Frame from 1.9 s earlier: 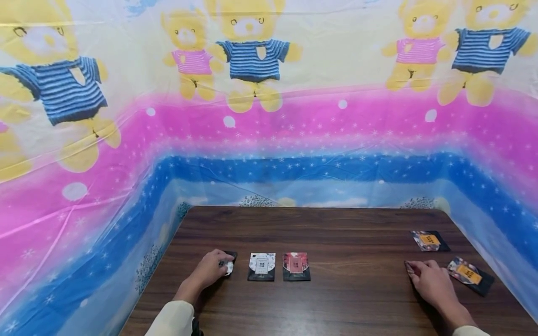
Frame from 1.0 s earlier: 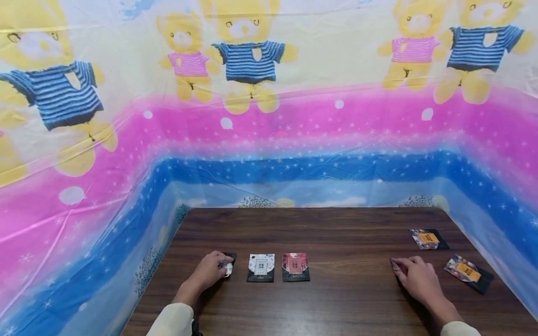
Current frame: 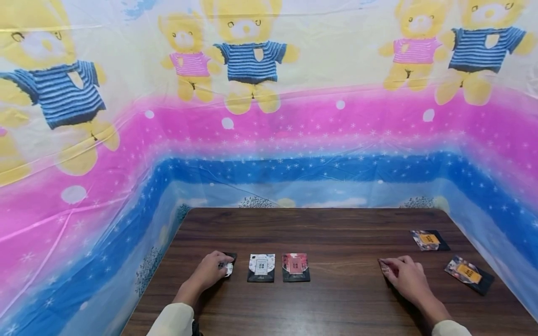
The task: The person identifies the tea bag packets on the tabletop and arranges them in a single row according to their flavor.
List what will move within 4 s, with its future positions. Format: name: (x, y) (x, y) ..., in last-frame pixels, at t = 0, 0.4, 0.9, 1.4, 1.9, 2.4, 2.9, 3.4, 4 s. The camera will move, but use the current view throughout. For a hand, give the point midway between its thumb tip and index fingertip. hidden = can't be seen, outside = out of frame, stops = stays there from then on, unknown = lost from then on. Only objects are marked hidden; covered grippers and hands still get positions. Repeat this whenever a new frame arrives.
red and black tea bag packet: (396, 272) (390, 272) (383, 271) (373, 270) (362, 270) (351, 268) (340, 269) (332, 268) (330, 267)
right hand: (374, 262) (369, 261) (362, 261) (353, 261) (342, 260) (331, 259) (322, 260) (313, 259) (308, 256)

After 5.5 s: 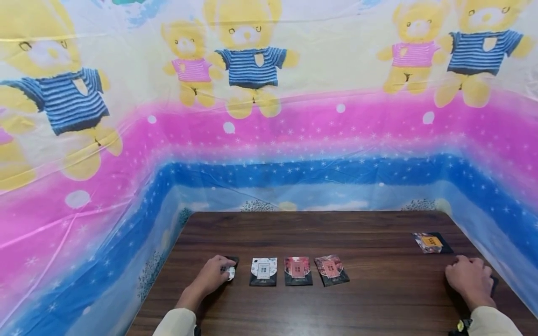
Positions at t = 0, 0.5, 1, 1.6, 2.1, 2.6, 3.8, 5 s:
orange and black tea bag packet: (474, 278) (474, 278) (473, 278) (471, 279) (466, 278) (457, 277) (434, 272) (416, 270)
right hand: (440, 260) (444, 262) (443, 264) (440, 264) (434, 264) (426, 262) (405, 260) (388, 260)

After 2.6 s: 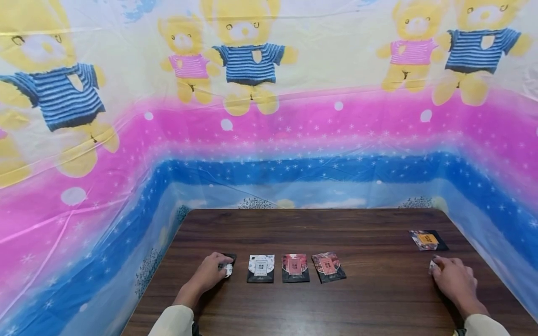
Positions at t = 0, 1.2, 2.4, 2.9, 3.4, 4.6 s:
orange and black tea bag packet: (452, 274) (430, 269) (412, 267) (405, 267) (395, 265) (371, 263)
right hand: (422, 259) (401, 257) (384, 257) (378, 257) (369, 256) (345, 256)

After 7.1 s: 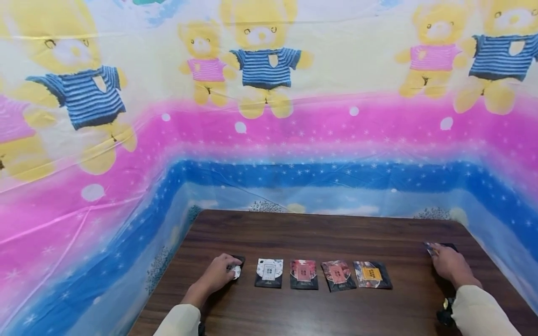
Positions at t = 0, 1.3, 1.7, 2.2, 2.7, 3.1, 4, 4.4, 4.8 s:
orange and black tea bag packet: (443, 252) (443, 258) (441, 260) (437, 263) (431, 265) (426, 268) (418, 272) (413, 274) (407, 276)
right hand: (419, 246) (420, 250) (418, 253) (413, 256) (406, 258) (403, 261) (395, 264) (391, 267) (386, 270)

